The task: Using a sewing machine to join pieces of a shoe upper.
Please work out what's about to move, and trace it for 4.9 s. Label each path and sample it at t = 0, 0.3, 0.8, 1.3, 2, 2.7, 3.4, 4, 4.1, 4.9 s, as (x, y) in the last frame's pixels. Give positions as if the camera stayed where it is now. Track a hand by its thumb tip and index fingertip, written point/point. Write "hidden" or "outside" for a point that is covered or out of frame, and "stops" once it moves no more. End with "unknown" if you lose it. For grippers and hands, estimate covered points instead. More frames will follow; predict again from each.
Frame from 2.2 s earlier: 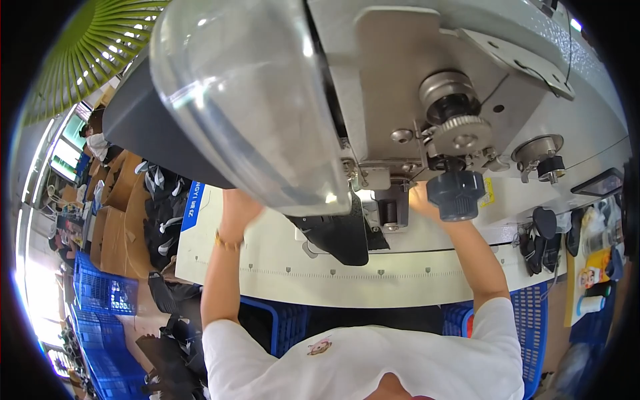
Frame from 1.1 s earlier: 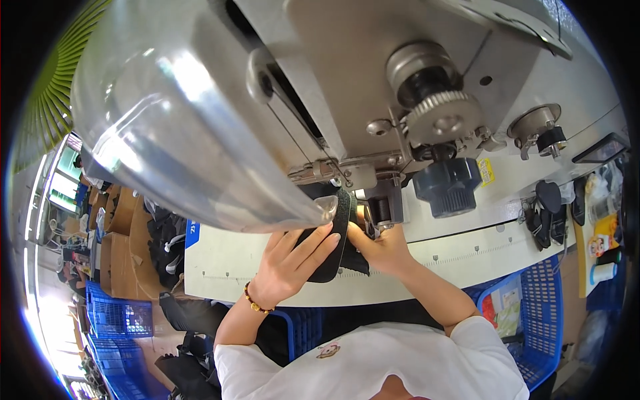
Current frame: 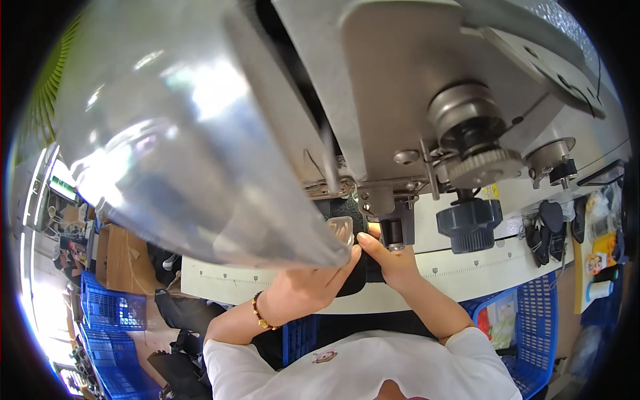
black boot upper: (345, 245) (326, 262) (309, 241) (312, 236) (308, 219) (309, 218) (311, 234) (343, 227) hidden hidden
small thread snips: hidden (370, 239) (356, 226) (367, 232) (385, 257) (386, 251) (384, 258) (381, 229) hidden hidden
left hand: (332, 271)/(351, 249) (309, 256)/(330, 240) (300, 240)/(315, 225) (312, 242)/(330, 225) (321, 266)/(334, 252) (332, 263)/(337, 256) (324, 269)/(334, 259) (322, 237)/(331, 225) (319, 235)/(327, 224) (312, 234)/(327, 225)
right hand: (363, 234)/(349, 231) (345, 237)/(343, 250) (332, 224)/(330, 238) (347, 220)/(334, 230) (351, 262)/(346, 268) (356, 244)/(358, 261) (353, 251)/(355, 267) (357, 218)/(352, 230) (360, 218)/(354, 234) (377, 226)/(399, 228)

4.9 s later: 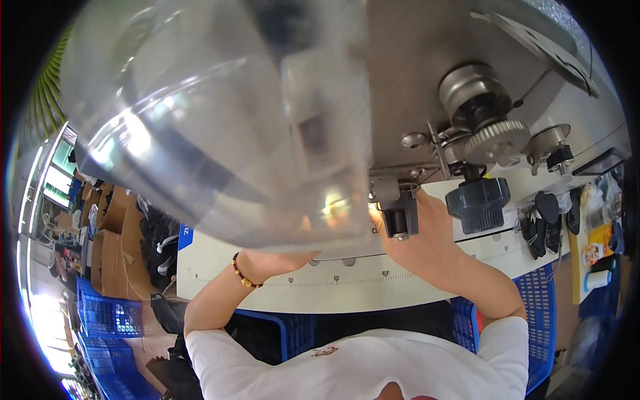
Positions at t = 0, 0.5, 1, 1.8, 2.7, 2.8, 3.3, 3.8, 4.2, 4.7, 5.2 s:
black boot upper: hidden hidden hidden (295, 247) (310, 264) (298, 254) (287, 250) (277, 280) (301, 291) (319, 304) (327, 315)
small thread snips: hidden hidden hidden (386, 245) (366, 250) (366, 250) (367, 229) (386, 240) (391, 240) (415, 215) (417, 197)
left hand: (308, 232)/(323, 222) (321, 222)/(324, 211) (319, 223)/(329, 214) (300, 269)/(310, 221) (289, 271)/(314, 236) (288, 272)/(313, 236) (297, 263)/(323, 225) (324, 302)/(328, 233) (335, 303)/(349, 236) (364, 298)/(361, 233) (370, 274)/(360, 230)
right hand: (374, 221)/(396, 223) (381, 208)/(392, 211) (392, 199)/(401, 201) (356, 244)/(365, 230) (338, 251)/(334, 251) (338, 252)/(332, 250) (343, 230)/(344, 238) (360, 232)/(367, 246) (381, 225)/(377, 236) (382, 232)/(389, 230) (381, 215)/(387, 199)

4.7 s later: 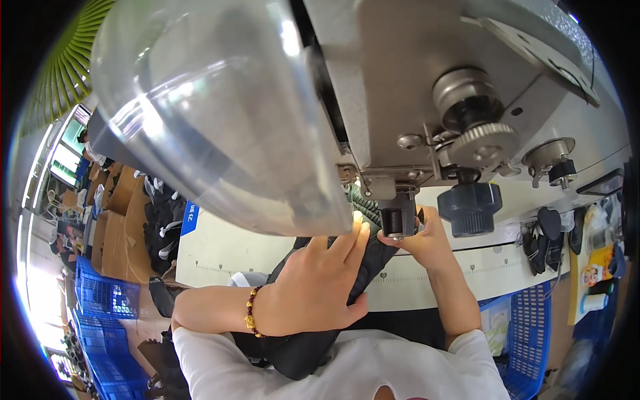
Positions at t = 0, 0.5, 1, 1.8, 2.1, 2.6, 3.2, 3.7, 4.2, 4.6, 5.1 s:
black boot upper: (315, 300) (322, 312) (280, 279) (270, 218) (268, 234) (278, 250) (273, 239) (281, 243) (276, 238) (274, 245) (275, 234)
small thread snips: (417, 220) (420, 202) (399, 220) (369, 244) (377, 241) (390, 239) (385, 235) (387, 237) (389, 240) (391, 239) (387, 235)
left hand: (360, 298)/(362, 233) (367, 274)/(361, 230) (326, 276)/(343, 237) (288, 259)/(302, 225) (312, 245)/(323, 230) (334, 256)/(341, 237) (329, 245)/(328, 230) (322, 246)/(335, 224) (331, 248)/(339, 225) (333, 249)/(341, 226) (324, 243)/(337, 211)
right hand: (383, 234)/(390, 233) (384, 217)/(391, 201) (363, 227)/(392, 212) (338, 247)/(344, 247) (352, 234)/(344, 238) (365, 241)/(369, 249) (354, 234)/(353, 236) (354, 246)/(354, 245) (366, 241)/(363, 246) (365, 237)/(364, 242) (359, 231)/(354, 232)

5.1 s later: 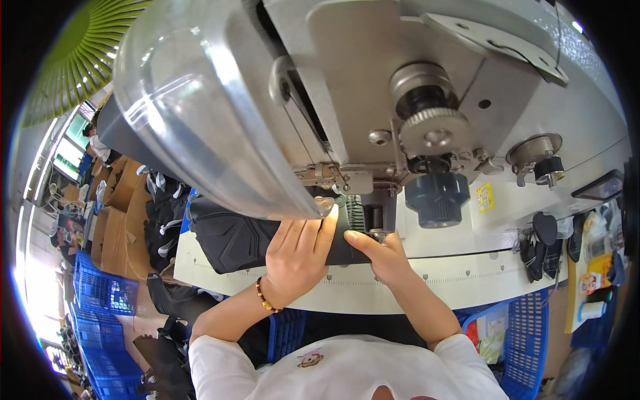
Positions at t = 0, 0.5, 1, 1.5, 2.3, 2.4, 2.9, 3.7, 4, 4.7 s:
black boot upper: (270, 232) (267, 235) (270, 245) (271, 248) (267, 238) (267, 237) (273, 236) (272, 239) (274, 231) (275, 218)
small thread snips: (380, 237) hidden hidden hidden hidden (382, 250) (385, 245) (394, 239) (392, 239) (374, 240)
left hand: (318, 243)/(331, 212) (319, 242)/(333, 208) (329, 244)/(343, 220) (329, 242)/(342, 218) (331, 246)/(338, 212) (332, 250)/(340, 214) (317, 264)/(334, 231) (327, 261)/(342, 231) (321, 258)/(341, 227) (316, 250)/(329, 220)
right hand: (352, 231)/(347, 233) (356, 223)/(352, 223) (368, 223)/(364, 220) (373, 223)/(367, 218) (368, 217)/(364, 218) (370, 232)/(363, 234) (356, 239)/(354, 241) (366, 241)/(364, 236) (361, 241)/(358, 235) (350, 243)/(348, 242)

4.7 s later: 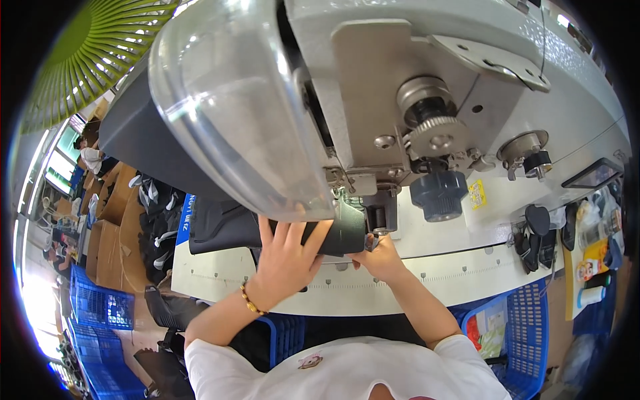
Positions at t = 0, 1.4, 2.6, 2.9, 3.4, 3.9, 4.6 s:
black boot upper: (272, 226) (268, 227) (293, 237) (291, 235) (293, 240) (259, 226) (262, 252)
small thread snips: (371, 242) (374, 250) (331, 243) (326, 240) (329, 237) (362, 232) (362, 250)
left hand: (314, 255)/(326, 225) (311, 252)/(341, 226) (281, 211)/(316, 211) (278, 199)/(301, 194) (277, 209)/(305, 195) (288, 252)/(322, 226) (304, 259)/(327, 232)
right hand: (347, 246)/(346, 245) (345, 256)/(341, 246) (306, 233)/(313, 255) (303, 222)/(301, 236) (310, 222)/(317, 242) (334, 236)/(329, 236) (339, 248)/(331, 240)

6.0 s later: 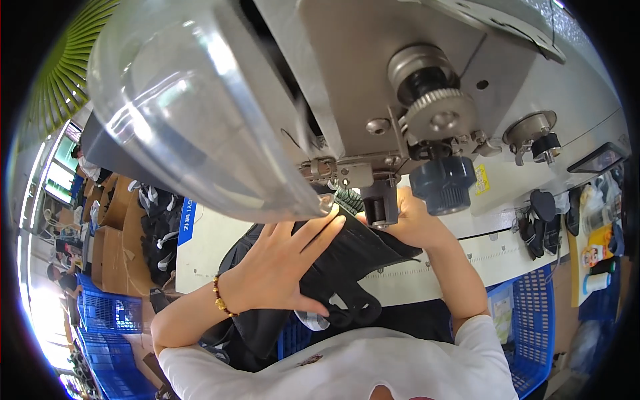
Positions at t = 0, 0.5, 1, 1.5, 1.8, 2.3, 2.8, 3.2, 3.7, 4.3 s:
black boot upper: (310, 270) (300, 270) (317, 278) (319, 278) (308, 267) (290, 242) (274, 225) (272, 225) (276, 236) (270, 223)
left hand: (321, 312)/(337, 221) (310, 309)/(337, 223) (347, 310)/(357, 224) (349, 305)/(355, 217) (323, 289)/(351, 211) (280, 237)/(316, 212) (337, 242)/(323, 220) (321, 249)/(336, 223) (316, 257)/(335, 222) (320, 249)/(337, 225)
right hand: (366, 218)/(376, 224) (368, 228)/(374, 231) (383, 223)/(382, 199) (383, 208)/(377, 180) (377, 211)/(375, 190) (339, 234)/(343, 219) (350, 221)/(350, 228) (345, 229)/(344, 224) (348, 221)/(347, 224) (343, 242)/(341, 240)

